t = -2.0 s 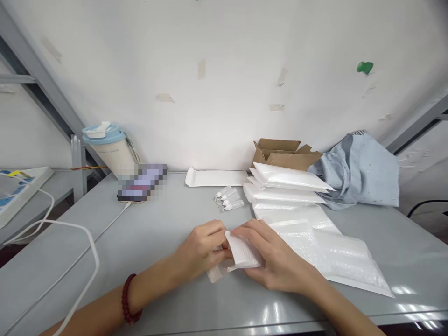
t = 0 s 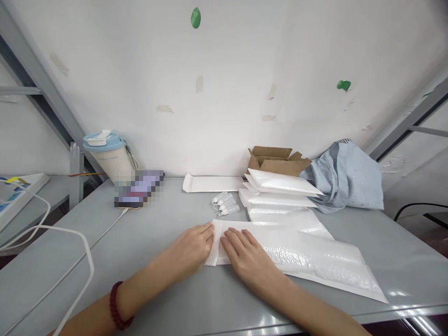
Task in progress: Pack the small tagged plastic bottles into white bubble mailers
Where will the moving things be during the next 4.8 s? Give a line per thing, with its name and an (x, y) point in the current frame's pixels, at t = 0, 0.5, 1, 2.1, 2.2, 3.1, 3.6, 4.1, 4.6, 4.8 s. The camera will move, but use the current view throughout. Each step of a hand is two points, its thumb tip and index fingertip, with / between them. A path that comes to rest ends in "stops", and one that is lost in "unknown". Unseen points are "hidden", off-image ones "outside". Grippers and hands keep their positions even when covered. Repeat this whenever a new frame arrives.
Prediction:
white bubble mailer: (287, 248) (290, 246) (318, 234) (310, 244) (310, 245) (339, 250) stops
white bubble mailer: (214, 184) (214, 184) (214, 184) (209, 175) (208, 172) (243, 253) (241, 248) (255, 234) (268, 245) (267, 247)
left hand: (206, 242)/(215, 238) (209, 258)/(227, 233) (269, 229)/(260, 251) (185, 186)/(187, 187) (179, 186)/(181, 183) (200, 223)/(212, 222) (187, 208)/(198, 191) (216, 230)/(220, 237) (225, 245)/(222, 250) (224, 241)/(216, 247)
right hand: (232, 247)/(223, 240) (234, 243)/(228, 241) (289, 225)/(282, 225) (248, 238)/(246, 238) (255, 239)/(248, 239) (258, 226)/(250, 215) (249, 235)/(237, 219) (248, 233)/(241, 211) (238, 266)/(222, 231) (236, 265)/(220, 234)

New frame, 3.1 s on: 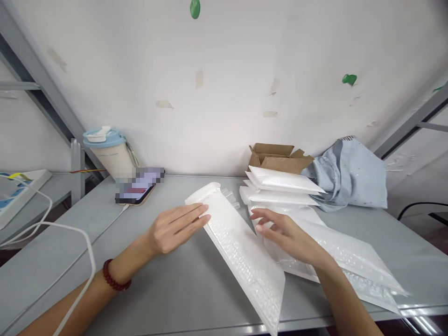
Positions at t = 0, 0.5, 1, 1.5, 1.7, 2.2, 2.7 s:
white bubble mailer: (242, 252) (239, 247) (254, 233) (268, 244) (267, 246) (273, 239) (286, 232)
left hand: (199, 221)/(211, 220) (186, 206)/(197, 189) (215, 229)/(220, 235) (225, 243)/(221, 248) (223, 239)/(216, 245) (209, 211)/(206, 219) (221, 212)/(218, 213)
right hand: (258, 225)/(250, 213) (248, 233)/(237, 217) (247, 232)/(241, 209) (237, 264)/(221, 229) (235, 263)/(219, 232) (246, 248)/(232, 230) (259, 237)/(244, 221)

